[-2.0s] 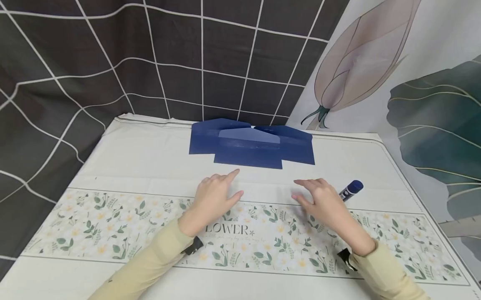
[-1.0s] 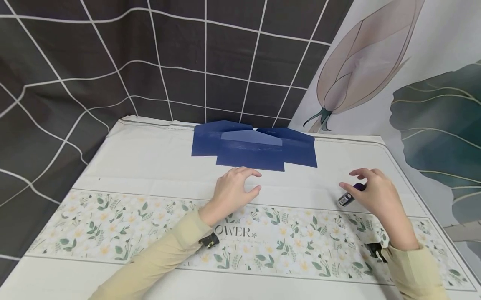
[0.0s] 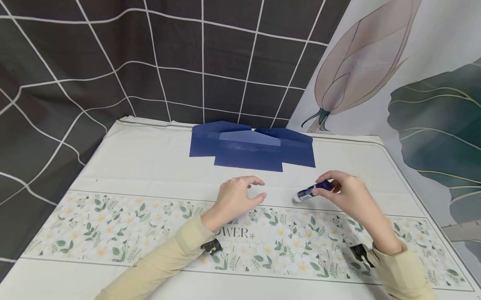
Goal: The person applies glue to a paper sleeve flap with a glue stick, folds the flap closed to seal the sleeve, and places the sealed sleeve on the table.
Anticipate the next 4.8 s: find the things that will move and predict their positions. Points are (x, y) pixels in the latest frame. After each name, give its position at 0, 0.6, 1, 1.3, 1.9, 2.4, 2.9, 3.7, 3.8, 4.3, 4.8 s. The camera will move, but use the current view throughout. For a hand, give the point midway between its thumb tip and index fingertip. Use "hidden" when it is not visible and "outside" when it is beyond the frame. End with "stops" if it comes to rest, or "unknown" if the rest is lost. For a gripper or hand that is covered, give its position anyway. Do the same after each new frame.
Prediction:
blue and white glue stick: (307, 193) (269, 201) (260, 202) (259, 205) (262, 212) (264, 215) (268, 212) (266, 200) (268, 200) (270, 206) (274, 215)
dark blue glue stick cap: (324, 186) (289, 193) (280, 197) (280, 204) (284, 213) (287, 216) (287, 210) (286, 198) (288, 197) (296, 201) (302, 210)
left hand: (268, 190) (280, 201) (271, 202) (269, 205) (269, 211) (271, 213) (272, 211) (272, 201) (274, 202) (279, 206) (282, 215)
right hand: (319, 189) (287, 196) (276, 201) (275, 209) (278, 219) (281, 221) (280, 211) (281, 200) (282, 198) (291, 204) (299, 213)

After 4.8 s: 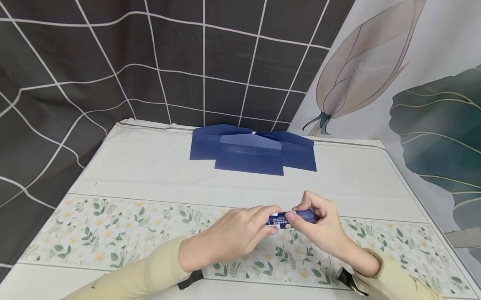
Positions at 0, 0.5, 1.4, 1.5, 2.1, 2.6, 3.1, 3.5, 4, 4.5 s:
blue and white glue stick: (275, 221) (274, 222) (262, 208) (262, 208) (261, 212) (251, 203) (251, 198) (251, 202) (256, 205) (261, 206)
dark blue glue stick cap: (304, 217) (303, 219) (289, 207) (288, 208) (290, 213) (305, 199) (305, 194) (316, 195) (343, 208) (344, 209)
left hand: (283, 221) (280, 223) (269, 208) (268, 208) (266, 212) (256, 204) (259, 198) (258, 203) (262, 207) (266, 210)
right hand: (301, 219) (298, 225) (285, 210) (285, 211) (286, 217) (300, 203) (305, 193) (317, 196) (345, 209) (346, 210)

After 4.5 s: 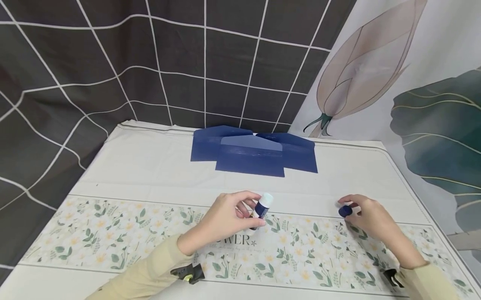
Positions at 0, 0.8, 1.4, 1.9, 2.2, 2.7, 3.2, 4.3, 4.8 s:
blue and white glue stick: (262, 208) (265, 181) (270, 180) (269, 183) (270, 185) (271, 191) (274, 190) (279, 181) (276, 206)
left hand: (266, 211) (270, 182) (272, 179) (274, 185) (272, 187) (277, 192) (277, 191) (271, 185) (241, 147)
right hand: (347, 211) (293, 196) (287, 193) (289, 195) (287, 194) (290, 201) (291, 206) (295, 192) (293, 203)

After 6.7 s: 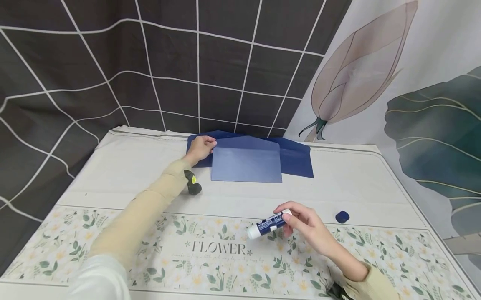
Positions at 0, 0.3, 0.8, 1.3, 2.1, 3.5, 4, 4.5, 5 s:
blue and white glue stick: (270, 223) (280, 220) (283, 226) (288, 224) (288, 229) (237, 210) (225, 214) (228, 214) (244, 214)
blue paper envelope: (247, 161) (248, 173) (255, 211) (257, 232) (258, 235) (256, 239) stops
left hand: (218, 142) (219, 151) (222, 185) (222, 204) (223, 208) (250, 269) stops
right hand: (283, 215) (293, 211) (299, 215) (303, 210) (294, 218) (234, 210) (221, 217) (226, 218) (240, 218)

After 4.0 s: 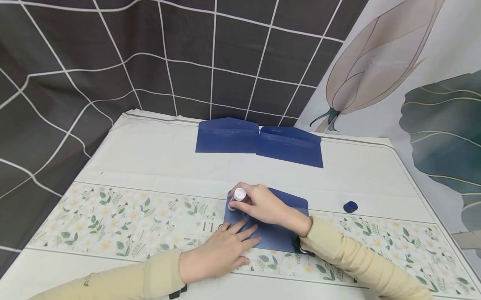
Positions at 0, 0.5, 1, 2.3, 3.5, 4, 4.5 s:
blue and white glue stick: (236, 199) (239, 199) (255, 200) (305, 207) (302, 195) (242, 194) (235, 195)
right hand: (232, 202) (237, 203) (251, 204) (301, 209) (301, 193) (238, 196) (232, 198)

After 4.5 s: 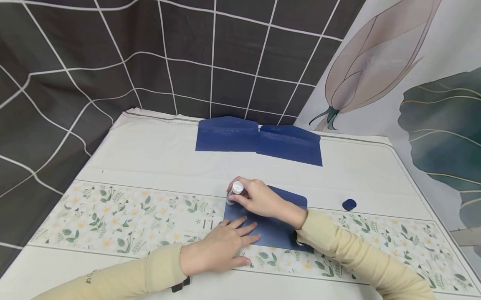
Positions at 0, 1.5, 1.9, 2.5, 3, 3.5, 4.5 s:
blue and white glue stick: (234, 193) (284, 202) (303, 203) (318, 203) (292, 202) (284, 206) (310, 208)
right hand: (231, 196) (281, 204) (300, 204) (319, 200) (291, 201) (281, 208) (308, 209)

